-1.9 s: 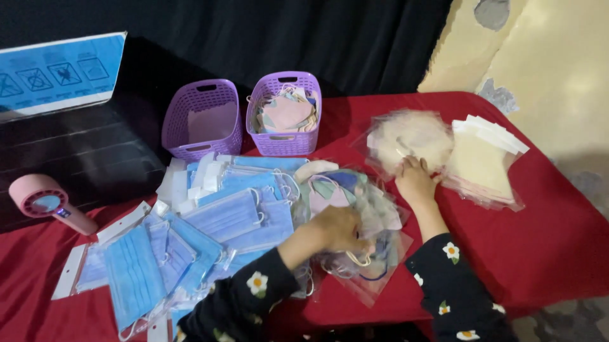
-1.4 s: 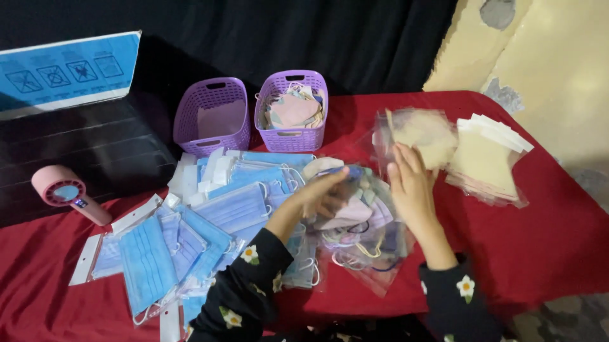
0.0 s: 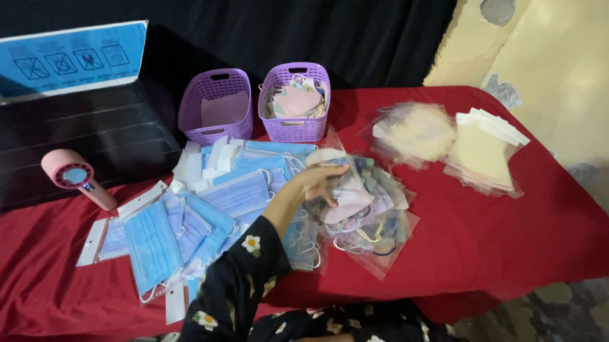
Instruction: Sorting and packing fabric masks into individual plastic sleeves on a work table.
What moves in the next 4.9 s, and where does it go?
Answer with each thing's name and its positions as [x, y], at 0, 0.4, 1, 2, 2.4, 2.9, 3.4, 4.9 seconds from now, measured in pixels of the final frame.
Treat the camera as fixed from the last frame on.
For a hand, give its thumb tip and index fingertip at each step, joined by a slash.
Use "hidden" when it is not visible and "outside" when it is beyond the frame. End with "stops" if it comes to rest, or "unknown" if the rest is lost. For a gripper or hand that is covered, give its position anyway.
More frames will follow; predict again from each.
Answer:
clear plastic sleeve: [344, 176] [342, 175] [343, 178] [348, 164] [357, 158] [378, 112] [348, 166] [332, 127]
left hand: [347, 169]/[349, 164] [339, 171]/[342, 170] [341, 174]/[341, 176] [362, 175]/[344, 161] [455, 337]/[450, 334] outside [336, 173]/[336, 154] [326, 164]/[286, 132]

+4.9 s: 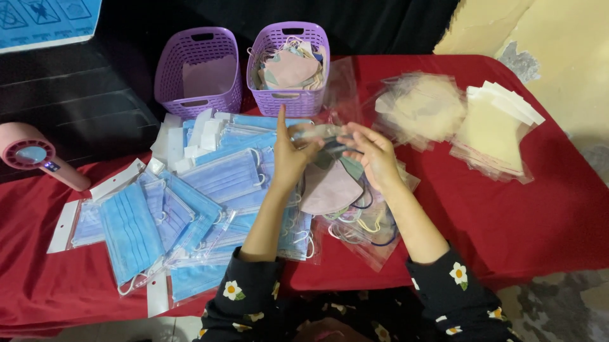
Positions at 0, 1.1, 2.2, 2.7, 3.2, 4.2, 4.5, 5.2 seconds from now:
pale lilac fabric mask: [329, 189] [324, 200] [327, 198] [330, 194] [335, 169] [342, 153] [345, 154] [346, 149]
clear plastic sleeve: [331, 103] [286, 110] [286, 108] [284, 107] [288, 109] [310, 114] [317, 115] [329, 118]
left hand: [324, 144]/[279, 107] [295, 129]/[270, 108] [297, 129]/[273, 107] [295, 127]/[271, 106] [298, 128]/[274, 105] [309, 133]/[292, 107] [312, 132]/[294, 107] [318, 137]/[302, 109]
right hand: [357, 132]/[351, 122] [328, 186]/[321, 167] [328, 182]/[329, 175] [330, 182]/[329, 154] [341, 158]/[352, 144] [350, 144]/[369, 133] [353, 145]/[368, 132] [356, 138]/[374, 127]

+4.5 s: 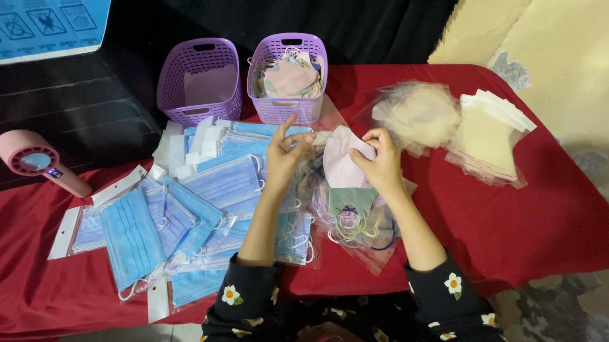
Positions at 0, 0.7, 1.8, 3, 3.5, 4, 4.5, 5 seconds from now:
pale lilac fabric mask: [344, 159] [346, 153] [342, 139] [339, 140] [344, 135] [342, 137] [331, 137] [309, 128]
clear plastic sleeve: [316, 122] [328, 125] [335, 118] [341, 117] [342, 126] [342, 131] [330, 134] [313, 133]
left hand: [311, 139]/[294, 114] [317, 143]/[302, 117] [329, 148]/[303, 115] [330, 149]/[322, 129] [351, 165]/[341, 144] [353, 161]/[349, 143] [313, 134]/[319, 132] [287, 130]/[285, 122]
right hand: [352, 151]/[366, 139] [354, 145]/[371, 134] [347, 146]/[349, 138] [343, 149]/[339, 151] [349, 145]/[344, 138] [349, 146]/[348, 145] [339, 152]/[333, 145] [364, 139]/[356, 141]

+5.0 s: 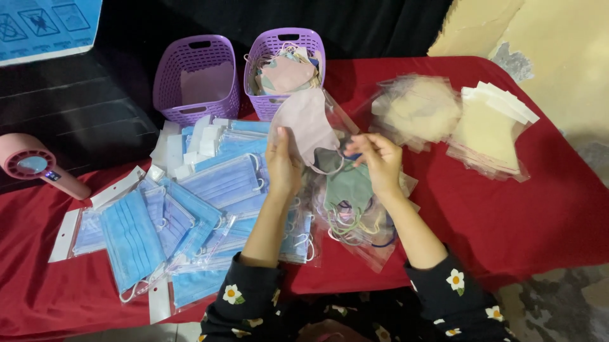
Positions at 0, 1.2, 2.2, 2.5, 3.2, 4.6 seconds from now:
pale lilac fabric mask: [306, 124] [336, 170] stops
clear plastic sleeve: [311, 129] [328, 176] [328, 171] [328, 171] hidden hidden
pink fabric mask: [288, 72] [288, 72] [289, 67] [286, 67] [339, 166] [347, 181]
clear plastic sleeve: hidden hidden [415, 108] [415, 107] [377, 98] [335, 113]
left hand: [284, 127]/[282, 118] [314, 95]/[305, 67] [327, 69]/[306, 79] [326, 72]/[300, 77] [358, 186]/[359, 179] [322, 143]/[326, 140]
right hand: [362, 135]/[355, 137] [320, 181]/[323, 157] [391, 135]/[401, 125] [392, 132]/[407, 124] [397, 115]/[410, 98] [363, 133]/[343, 111]

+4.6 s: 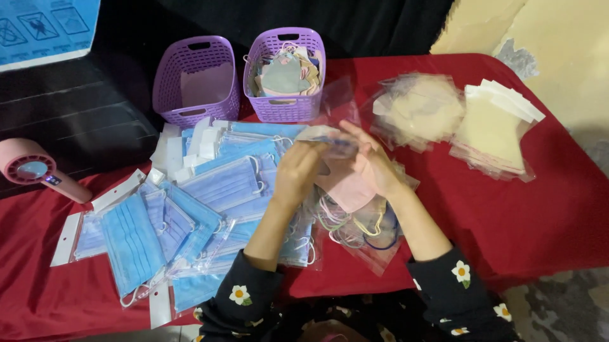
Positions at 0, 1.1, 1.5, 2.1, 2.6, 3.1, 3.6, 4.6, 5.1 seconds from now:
pink fabric mask: [347, 187] [347, 187] [348, 186] [338, 175] [338, 150] [341, 138] [338, 137] [329, 126] [321, 123]
clear plastic sleeve: [335, 119] [327, 111] [290, 118] [285, 116] [282, 116] [292, 118] [317, 124] [326, 126] [324, 121]
left hand: [322, 149]/[326, 146] [321, 148]/[301, 122] [300, 135]/[277, 116] [294, 132]/[272, 118] [296, 132]/[275, 118] [303, 134]/[281, 120] [320, 144]/[298, 125] [325, 146]/[299, 122] [321, 144]/[289, 120]
right hand: [364, 139]/[343, 116] [351, 142]/[355, 118] [337, 176]/[333, 143] [345, 160]/[342, 136] [351, 144]/[357, 123] [362, 136]/[366, 125] [358, 136]/[360, 132] [341, 149]/[342, 130] [349, 144]/[361, 114]

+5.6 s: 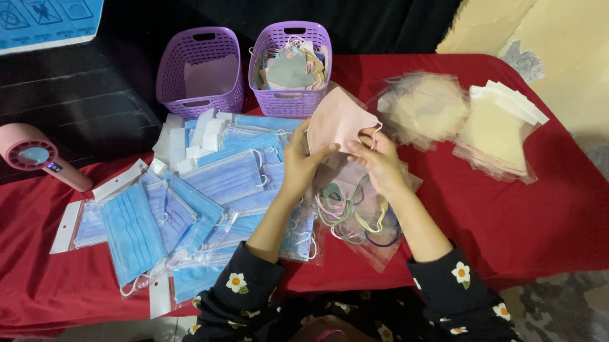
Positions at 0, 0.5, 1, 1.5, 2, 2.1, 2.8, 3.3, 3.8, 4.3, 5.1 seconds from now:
pink fabric mask: [338, 122] [340, 124] [340, 124] [344, 121] [345, 122] [343, 123] [348, 126] [346, 126] [349, 127] [345, 128] [356, 167]
clear plastic sleeve: [337, 116] [334, 115] [335, 110] [339, 102] [342, 105] [343, 106] [344, 110] [342, 114] [347, 118] [344, 123] [354, 170]
left hand: [340, 145]/[315, 116] [320, 138]/[296, 112] [320, 142]/[289, 104] [320, 136]/[308, 109] [335, 147]/[332, 135] [330, 141]/[327, 133] [338, 145]/[339, 148] [346, 153]/[344, 146] [350, 160]/[349, 158] [329, 134]/[337, 135] [334, 156]/[296, 111]
right hand: [353, 142]/[358, 131] [350, 142]/[353, 138] [346, 146]/[359, 151] [353, 140]/[363, 148] [356, 143]/[354, 132] [353, 145]/[350, 131] [347, 143]/[350, 145] [344, 148]/[350, 156] [353, 138]/[356, 157] [350, 143]/[342, 138] [381, 127]/[374, 120]

